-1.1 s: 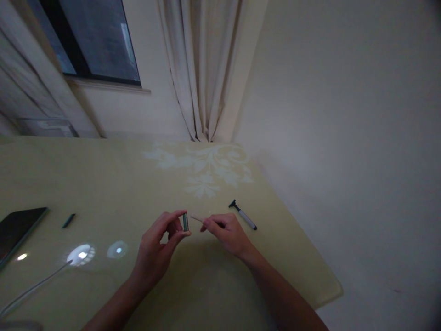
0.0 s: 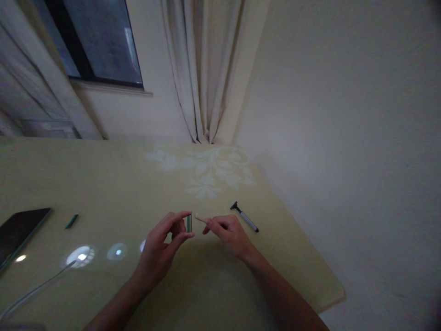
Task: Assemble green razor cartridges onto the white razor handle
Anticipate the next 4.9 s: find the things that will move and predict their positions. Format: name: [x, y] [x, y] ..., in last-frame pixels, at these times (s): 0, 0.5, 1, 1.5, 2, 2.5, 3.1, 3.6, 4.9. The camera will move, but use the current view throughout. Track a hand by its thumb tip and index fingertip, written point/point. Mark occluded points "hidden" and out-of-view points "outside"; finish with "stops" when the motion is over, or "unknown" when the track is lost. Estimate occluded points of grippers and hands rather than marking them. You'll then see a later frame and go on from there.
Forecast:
small thin cleaning brush: [202, 220] [196, 231] [202, 218] [198, 229] [201, 219] [204, 221] [198, 224] [197, 231] [201, 229]
right hand: [205, 222]/[202, 237] [202, 227]/[199, 242] [205, 220]/[202, 234] [203, 224]/[200, 238] [205, 221]/[203, 236] [205, 223]/[201, 238] [201, 225]/[203, 245] [202, 227]/[211, 249] [202, 229]/[215, 250]

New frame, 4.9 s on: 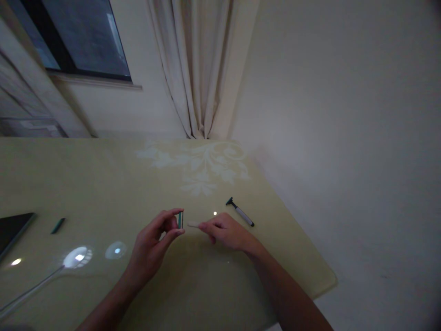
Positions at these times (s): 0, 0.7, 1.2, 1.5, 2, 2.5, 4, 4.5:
green razor cartridge: [180, 220] [183, 222] [188, 225] [187, 227] [186, 224] [187, 226] [184, 222] [184, 223]
small thin cleaning brush: [196, 226] [200, 218] [193, 230] [194, 227] [200, 215] [193, 227] [195, 221] [194, 226]
right hand: [197, 226]/[211, 246] [200, 220]/[213, 241] [198, 224]/[211, 245] [200, 220]/[211, 241] [201, 215]/[211, 238] [198, 219]/[208, 241] stops

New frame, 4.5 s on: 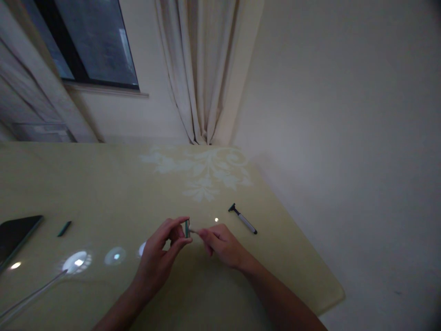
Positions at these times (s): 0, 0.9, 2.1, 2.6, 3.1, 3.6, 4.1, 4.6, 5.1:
small thin cleaning brush: [196, 232] [195, 229] [201, 223] [193, 237] [197, 223] [197, 229] [198, 226] [197, 231] [195, 233]
right hand: [199, 228]/[208, 252] [199, 226]/[208, 249] [201, 225]/[210, 246] [195, 231]/[206, 250] [199, 224]/[207, 246] [201, 224]/[207, 248] [201, 225]/[201, 246] [202, 228]/[199, 250] [200, 232]/[197, 252]

